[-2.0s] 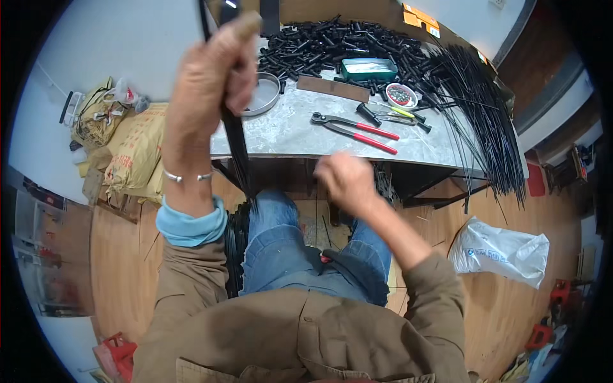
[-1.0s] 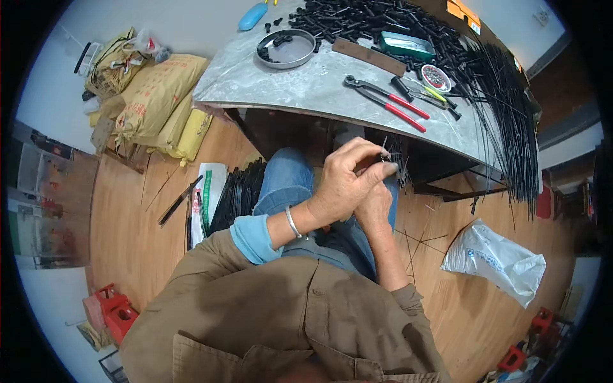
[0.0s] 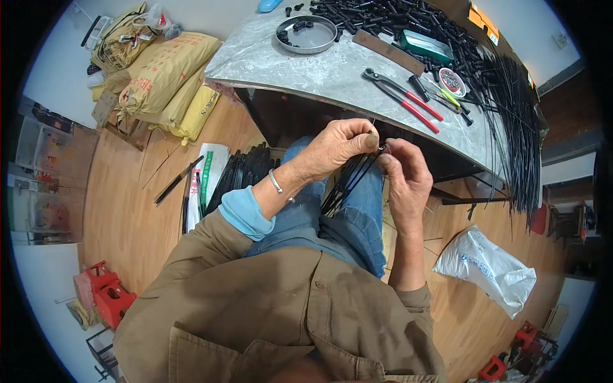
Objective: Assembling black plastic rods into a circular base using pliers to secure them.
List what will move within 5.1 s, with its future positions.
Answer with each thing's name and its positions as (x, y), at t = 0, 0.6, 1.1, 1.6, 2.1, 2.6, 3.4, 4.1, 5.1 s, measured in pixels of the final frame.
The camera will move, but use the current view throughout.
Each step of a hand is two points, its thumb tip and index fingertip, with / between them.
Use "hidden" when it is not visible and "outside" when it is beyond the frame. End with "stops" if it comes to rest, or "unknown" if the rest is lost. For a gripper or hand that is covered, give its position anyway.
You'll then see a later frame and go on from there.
bundle of black rods with hub: (351, 182) (356, 181) (355, 183) (343, 190) (343, 193) (353, 157) (359, 140) (368, 158) (369, 160)
round black plastic cap: hidden hidden hidden hidden hidden hidden (382, 102) (390, 113) (396, 116)
left hand: (376, 138)/(376, 148) (381, 134)/(383, 145) (387, 163)/(380, 154) (388, 159)/(378, 160) (400, 158)/(386, 151) (306, 24)/(305, 19) (378, 91)/(385, 99) (388, 102)/(391, 106) (397, 101)/(395, 105)
right hand: (383, 156)/(389, 144) (384, 166)/(384, 143) (381, 165)/(378, 165) (370, 165)/(372, 157) (371, 159)/(372, 147) (364, 141)/(363, 137) (365, 128)/(364, 125) (374, 138)/(374, 139) (373, 136)/(374, 137)

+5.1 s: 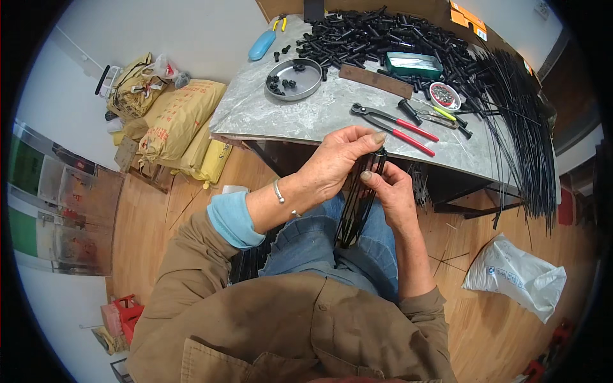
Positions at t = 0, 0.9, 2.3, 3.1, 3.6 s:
bundle of black rods with hub: (360, 198) (361, 202) (355, 222) (348, 220) (345, 225)
round black plastic cap: (379, 151) (377, 150) (376, 158) (360, 167) (360, 170)
left hand: (378, 137)/(378, 140) (381, 160)/(384, 145) (384, 168)/(377, 155) (365, 185)/(367, 169) (368, 191)/(370, 180)
right hand: (364, 173)/(366, 174) (377, 171)/(378, 177) (368, 173)/(374, 188) (368, 182)/(366, 184) (366, 188)/(364, 189)

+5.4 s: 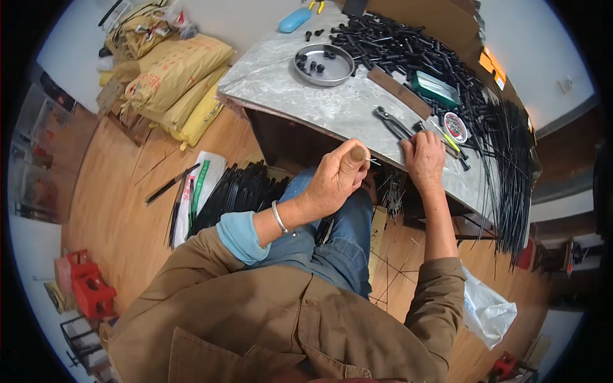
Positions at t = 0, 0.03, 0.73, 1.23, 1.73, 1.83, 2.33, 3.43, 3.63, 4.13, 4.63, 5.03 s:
bundle of black rods with hub: (327, 226) (325, 225) (320, 228) (313, 229) (302, 229) (302, 230) (305, 223) (310, 222) (311, 221) (316, 218) (326, 203) (332, 198)
red-handled pliers: (400, 130) (399, 130) (414, 173) (384, 223) (383, 222) (385, 213) (383, 211) (371, 236) (370, 236) (369, 235) (400, 196) (449, 112)
left hand: (361, 151)/(366, 169) (358, 148)/(366, 166) (359, 143)/(368, 167) (362, 145)/(371, 171) (355, 144)/(363, 177) (357, 141)/(362, 177) (353, 142)/(360, 175) (354, 153)/(363, 197) unknown
right hand: (406, 142)/(416, 141) (407, 141)/(416, 141) (436, 184)/(445, 172) (384, 250)/(386, 238) (384, 253)/(388, 246) (394, 241)/(396, 224) (388, 238)/(391, 227) (370, 252)/(356, 239) (371, 251)/(357, 241) (366, 243)/(369, 266) (416, 202)/(414, 193) (453, 120)/(456, 118)

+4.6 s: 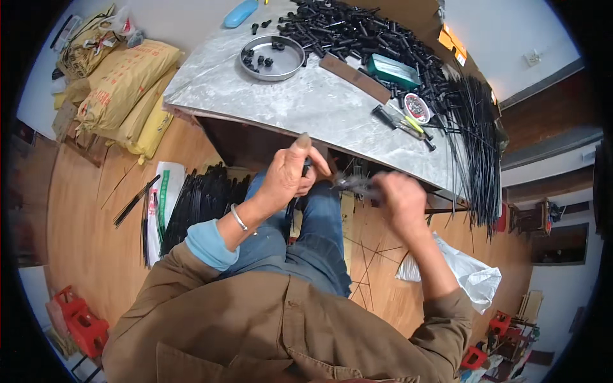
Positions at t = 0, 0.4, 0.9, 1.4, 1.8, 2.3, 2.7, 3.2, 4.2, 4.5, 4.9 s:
bundle of black rods with hub: (291, 209) (296, 202) (296, 197) (288, 200) (282, 226) (274, 240) (273, 234) (271, 226) (298, 170) (303, 166) (302, 166)
red-handled pliers: (368, 189) (412, 94) (411, 93) (436, 84) (353, 149) (351, 156) (344, 149) (337, 153) (414, 94) (411, 93) (430, 93)
round black plastic cap: (307, 165) (304, 156) (305, 152) (310, 156) hidden hidden hidden (291, 174) (298, 166) (304, 160) (303, 160)
left hand: (306, 140)/(326, 180) (298, 129)/(320, 166) (299, 127)/(320, 164) (294, 137)/(329, 152) (293, 154)/(323, 143) (296, 160)/(319, 154) (306, 171)/(321, 155) (277, 158)/(314, 160) (288, 144)/(314, 174) (295, 139)/(319, 168) (293, 138)/(318, 166)
right hand: (384, 191)/(382, 183) (416, 101)/(419, 99) (416, 101)/(421, 100) (422, 95)/(423, 105) (336, 139)/(330, 160) (332, 145)/(326, 165) (327, 144)/(329, 152) (316, 154)/(310, 159) (417, 104)/(422, 105) (413, 104)/(419, 104) (427, 102)/(432, 108)

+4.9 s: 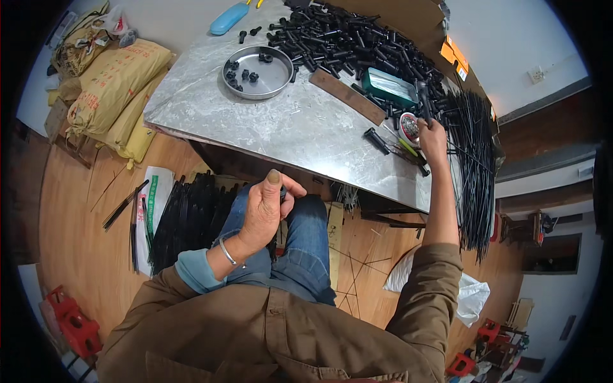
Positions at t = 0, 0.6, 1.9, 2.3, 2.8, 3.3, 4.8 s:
bundle of black rods with hub: (283, 199) (268, 260) (256, 270) (256, 270) (254, 272) (251, 274) (238, 261)
red-handled pliers: (426, 110) (337, 185) (315, 200) (314, 200) (313, 202) (312, 202) (282, 210)
left hand: (273, 172)/(301, 196) (283, 201)/(314, 179) (265, 195)/(297, 181) (265, 197)/(299, 181) (263, 196)/(298, 184) (263, 198)/(299, 185) (233, 167)/(269, 201)
right hand: (422, 120)/(426, 126) (326, 173)/(315, 187) (294, 199)/(289, 199) (294, 199)/(289, 199) (296, 196)/(289, 203) (294, 196)/(289, 203) (268, 228)/(266, 195)

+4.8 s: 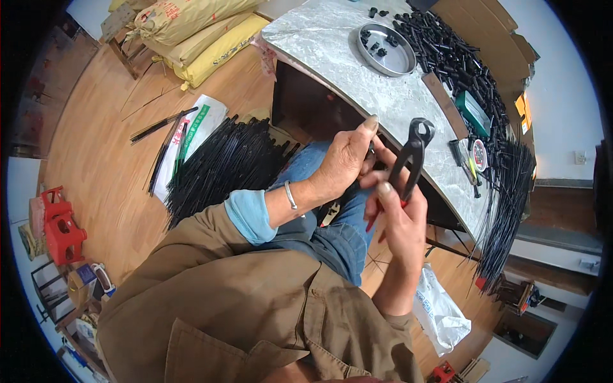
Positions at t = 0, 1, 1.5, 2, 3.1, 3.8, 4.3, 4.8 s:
bundle of black rods with hub: (329, 209) (334, 218) (331, 222) hidden hidden hidden hidden hidden
red-handled pliers: (402, 174) (403, 235) (401, 231) (435, 143) (438, 153) stops
loose bunch of thin black rods: hidden hidden hidden hidden hidden (519, 204) (523, 221) (558, 208)
left hand: (370, 119)/(380, 163) (395, 148)/(384, 188) (398, 151)/(388, 188) unknown
right hand: (381, 185)/(380, 157) (391, 236)/(385, 229) (388, 237)/(387, 232) (428, 148)/(444, 145) (498, 171)/(501, 170) (518, 205)/(528, 202) (523, 216)/(539, 219) (550, 224)/(559, 222)

